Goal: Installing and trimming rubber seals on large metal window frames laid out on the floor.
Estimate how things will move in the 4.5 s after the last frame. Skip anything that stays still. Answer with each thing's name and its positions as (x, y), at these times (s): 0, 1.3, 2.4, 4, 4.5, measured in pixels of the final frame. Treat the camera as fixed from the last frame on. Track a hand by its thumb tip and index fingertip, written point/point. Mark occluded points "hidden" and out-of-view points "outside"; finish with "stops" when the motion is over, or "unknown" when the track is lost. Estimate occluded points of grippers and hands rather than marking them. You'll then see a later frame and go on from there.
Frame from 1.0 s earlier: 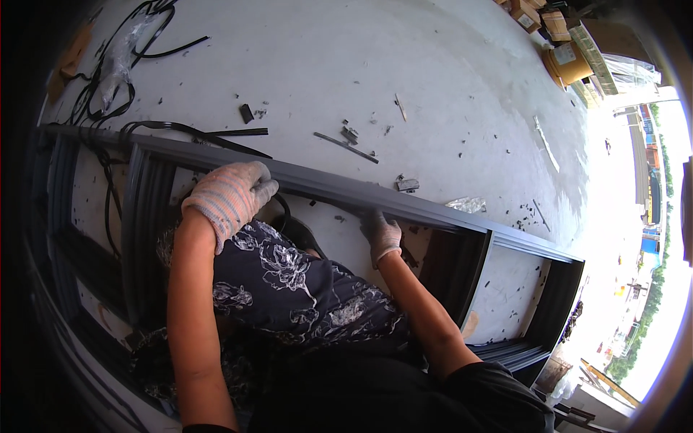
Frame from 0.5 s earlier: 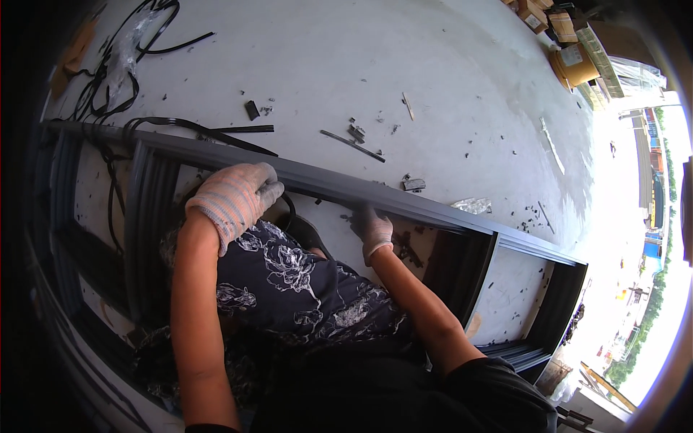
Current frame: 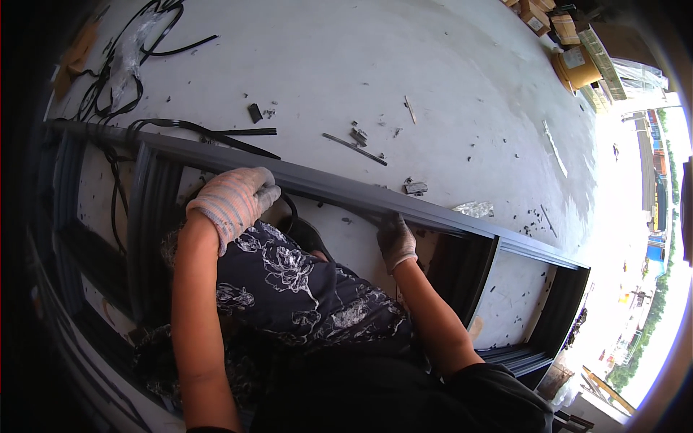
black rubber seal strip: (290, 204) (293, 203) (297, 206) (134, 235) hidden
left hand: (264, 198)/(253, 194) (278, 190)/(267, 186) (271, 193)/(263, 188) (118, 357)/(120, 347) (122, 297)/(110, 292)
right hand: (385, 226)/(373, 216) (431, 246)/(429, 233) (442, 238)/(447, 224) (282, 222)/(277, 212) (105, 296)/(110, 300)

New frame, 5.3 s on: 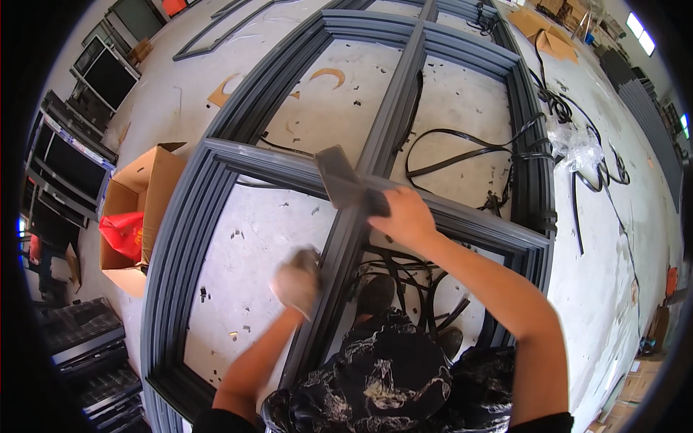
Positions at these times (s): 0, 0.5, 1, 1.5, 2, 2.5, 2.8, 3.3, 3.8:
left hand: (318, 256)/(309, 262) (377, 299)/(370, 300) (348, 258)/(342, 257) (349, 238)/(341, 244) stops
right hand: (373, 224)/(386, 198) (323, 192)/(351, 168) (333, 188)/(361, 170) (361, 198)/(372, 179) (333, 189)/(359, 171) (335, 193)/(360, 177) (335, 194)/(364, 174) (349, 224)/(355, 203) (368, 206)/(371, 196)

